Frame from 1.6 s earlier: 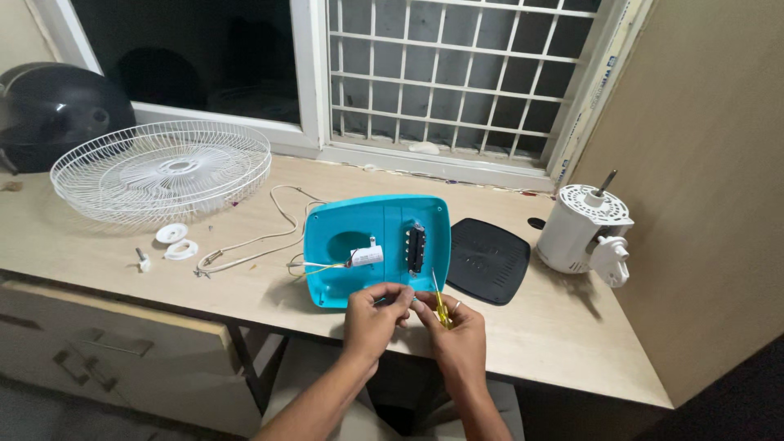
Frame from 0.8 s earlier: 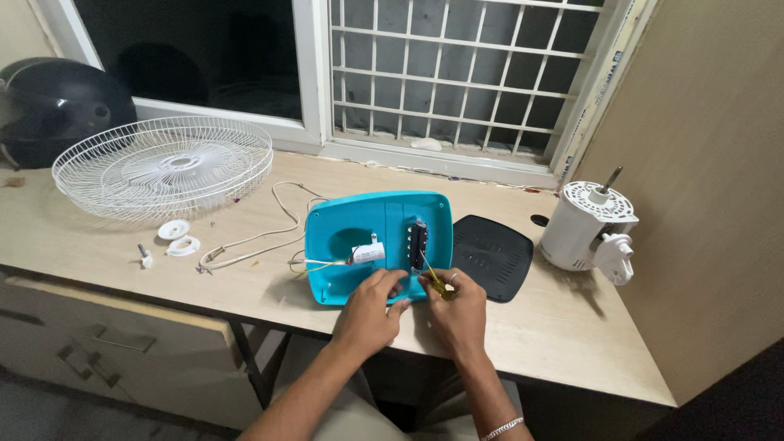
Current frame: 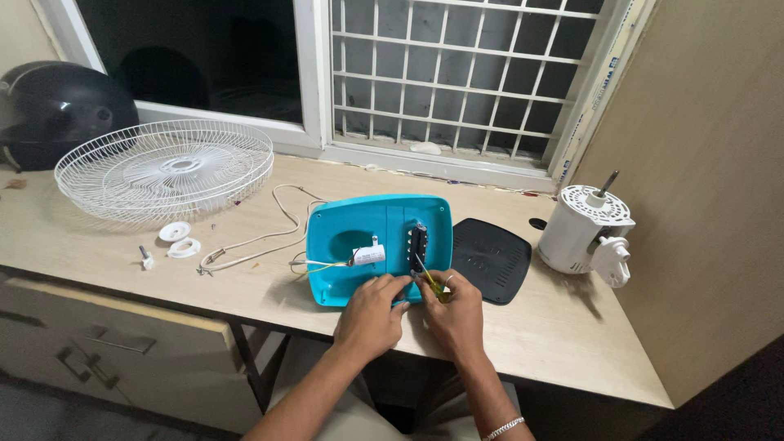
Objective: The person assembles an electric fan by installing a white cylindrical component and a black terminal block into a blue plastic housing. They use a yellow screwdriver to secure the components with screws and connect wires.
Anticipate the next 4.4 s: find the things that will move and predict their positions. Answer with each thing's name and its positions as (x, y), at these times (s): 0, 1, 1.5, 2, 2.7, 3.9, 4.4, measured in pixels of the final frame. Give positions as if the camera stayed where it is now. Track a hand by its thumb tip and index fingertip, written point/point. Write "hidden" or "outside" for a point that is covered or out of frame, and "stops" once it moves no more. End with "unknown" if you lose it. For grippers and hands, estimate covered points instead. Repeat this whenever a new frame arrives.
yellow screwdriver: (434, 284) (430, 285) (430, 285) (433, 287) (448, 310) (444, 305) (440, 307)
left hand: (406, 304)/(409, 280) (404, 307)/(409, 279) (402, 306)/(409, 278) (403, 306)/(404, 293) (414, 283)/(405, 277) (416, 287)/(410, 277) (415, 278)/(411, 279)
right hand: (419, 280)/(423, 273) (417, 282)/(422, 272) (417, 281)/(424, 274) (419, 278)/(426, 275) (435, 303)/(443, 295) (436, 295)/(438, 290) (424, 305)/(433, 288)

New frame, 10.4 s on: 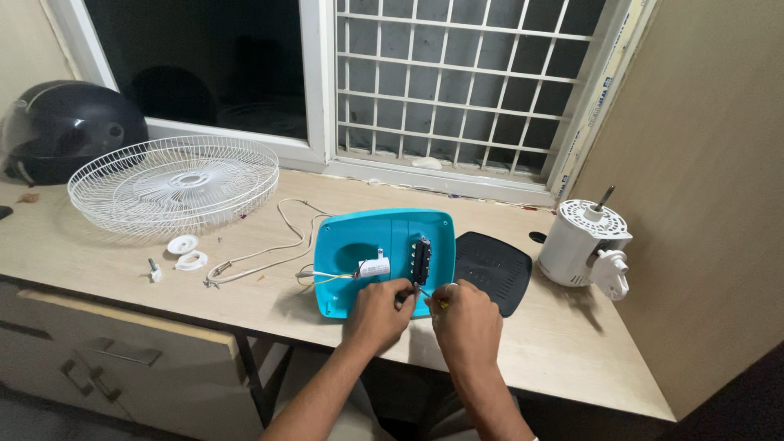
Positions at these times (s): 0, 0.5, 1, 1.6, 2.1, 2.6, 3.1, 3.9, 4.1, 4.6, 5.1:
left hand: (414, 295)/(412, 294) (415, 296)/(412, 294) (415, 295)/(411, 294) (415, 296)/(412, 296) (414, 300)/(411, 294) (414, 296)/(411, 293) (414, 297)/(411, 293) (416, 299)/(412, 294) (419, 307)/(411, 291) stops

